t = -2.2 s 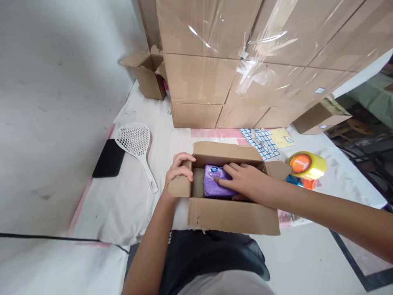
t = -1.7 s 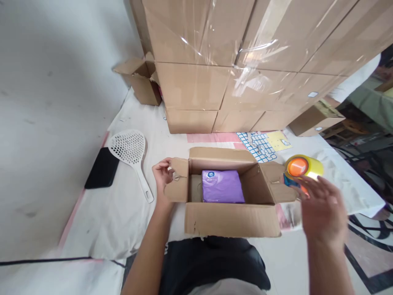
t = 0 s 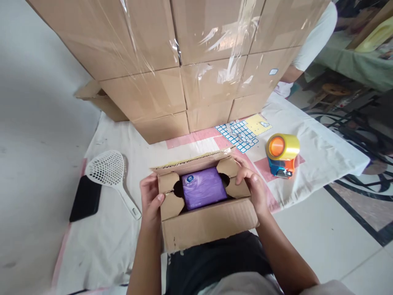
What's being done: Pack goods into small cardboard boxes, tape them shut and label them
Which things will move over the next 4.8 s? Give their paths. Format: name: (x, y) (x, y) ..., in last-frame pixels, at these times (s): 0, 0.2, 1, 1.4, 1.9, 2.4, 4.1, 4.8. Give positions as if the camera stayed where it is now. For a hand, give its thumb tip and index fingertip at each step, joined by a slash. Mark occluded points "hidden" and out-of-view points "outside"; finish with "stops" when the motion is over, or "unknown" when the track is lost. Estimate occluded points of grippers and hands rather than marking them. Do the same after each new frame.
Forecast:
small cardboard box with tape-covered flaps: (206, 201) (206, 203) (198, 189) (199, 189) (197, 193) (199, 193) (202, 186) (202, 186)
tape dispenser with yellow roll: (282, 154) (282, 154) (282, 154) (282, 154) (282, 154) (283, 159) hidden (250, 166)
left hand: (164, 193)/(156, 177) (165, 194)/(164, 183) (165, 201)/(164, 188) (167, 196)/(169, 188) (215, 211)/(215, 194) (220, 207)/(217, 187) (212, 272)/(216, 272) (231, 273)/(229, 247)
right hand: (251, 173)/(237, 185) (252, 172)/(233, 185) (234, 188)/(234, 163) (233, 186)/(230, 161) (300, 158)/(315, 148) (286, 155)/(276, 150) unknown

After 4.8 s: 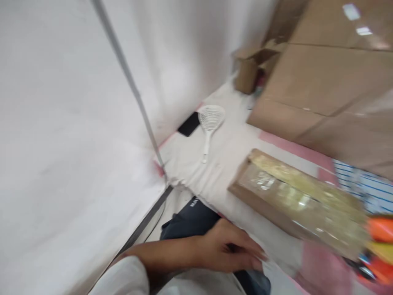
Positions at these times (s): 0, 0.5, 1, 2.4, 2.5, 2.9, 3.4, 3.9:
strip of clear tape: hidden (271, 236) (241, 234) (247, 233) (251, 226) (295, 214) (274, 183) (272, 181)
left hand: (265, 278)/(270, 262) (255, 241)/(266, 237) (237, 230)/(246, 232) (246, 223)/(247, 226) (243, 215)/(243, 212) (226, 195)/(231, 194) (229, 193)/(241, 191) (224, 189)/(236, 191)

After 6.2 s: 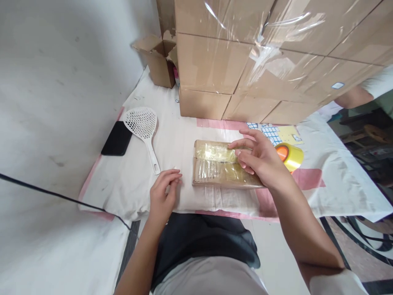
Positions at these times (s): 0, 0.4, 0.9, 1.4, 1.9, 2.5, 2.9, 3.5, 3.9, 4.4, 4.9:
strip of clear tape: (223, 158) (224, 157) (235, 154) (253, 159) (244, 162) (237, 163) (236, 165) (238, 164) (232, 164) (227, 165) (226, 164)
left hand: (175, 180)/(180, 178) (183, 181)/(191, 175) (221, 195)/(233, 188) (220, 194)/(233, 186) (210, 191)/(219, 187) (213, 187)/(226, 179) (215, 185)/(219, 171) (215, 184)/(215, 170) (215, 184)/(217, 171) (214, 184)/(224, 175) (213, 184)/(225, 177)
right hand: (234, 152)/(240, 133) (235, 154)/(240, 134) (240, 148)/(240, 124) (275, 168)/(269, 144) (267, 159)/(257, 137) (247, 161)/(248, 141) (248, 160)/(250, 139) (251, 162)/(252, 137) (246, 162)/(246, 138) (243, 159)/(245, 137) (241, 158)/(246, 135)

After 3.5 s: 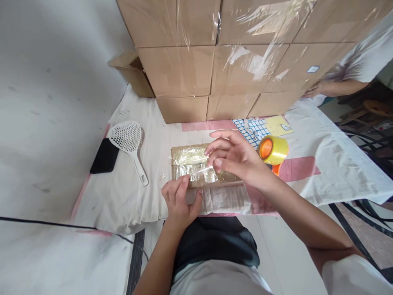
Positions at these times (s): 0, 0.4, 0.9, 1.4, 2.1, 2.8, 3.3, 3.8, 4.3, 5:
small blue-bordered label: (286, 127) (286, 127) (286, 127) (286, 127) (286, 127) (286, 127) (286, 127) (291, 127) (289, 119) (282, 121)
left hand: (197, 189)/(186, 177) (197, 189)/(189, 178) (196, 189)/(200, 180) (196, 189)/(203, 181) (197, 191)/(203, 182) (196, 185)/(202, 179) (187, 168)/(197, 155) (193, 174)/(208, 148) (257, 121)/(253, 125) (279, 126)/(275, 127)
right hand: (214, 166)/(214, 140) (211, 166)/(212, 141) (209, 163)/(212, 140) (209, 161)/(213, 137) (208, 150)/(198, 130) (267, 125)/(266, 122) (287, 130)/(287, 125) (293, 126)/(291, 126) (287, 121)/(292, 112) (291, 119)/(286, 126)

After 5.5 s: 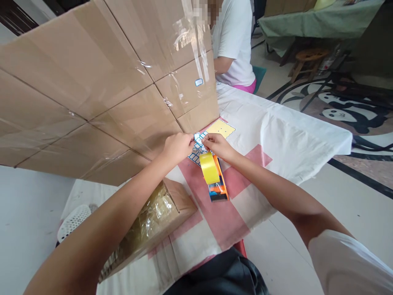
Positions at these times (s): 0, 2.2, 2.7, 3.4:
small cardboard box with tape-covered flaps: (150, 225) (150, 225) (136, 235) (137, 255)
small blue-bordered label: (199, 138) (207, 134) (165, 215) (149, 234)
left hand: (193, 142)/(192, 144) (138, 174)/(144, 182) (92, 236)/(99, 243) (92, 251)/(102, 247)
right hand: (199, 140)/(205, 146) (205, 134)/(212, 138) (157, 217)/(174, 227) (140, 231)/(153, 243)

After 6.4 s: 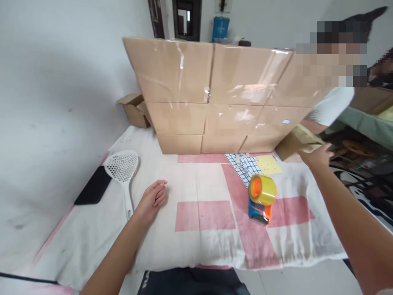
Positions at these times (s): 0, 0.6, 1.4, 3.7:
small cardboard box with tape-covered flaps: (298, 143) (292, 149) stops
open plain cardboard box: (135, 111) (135, 111) (133, 104) (183, 203)
left hand: (165, 183)/(164, 185) (124, 125)/(125, 125) (134, 119)/(139, 115) (133, 238)/(139, 229)
right hand: (291, 142)/(315, 133) (135, 136)/(134, 129) unknown

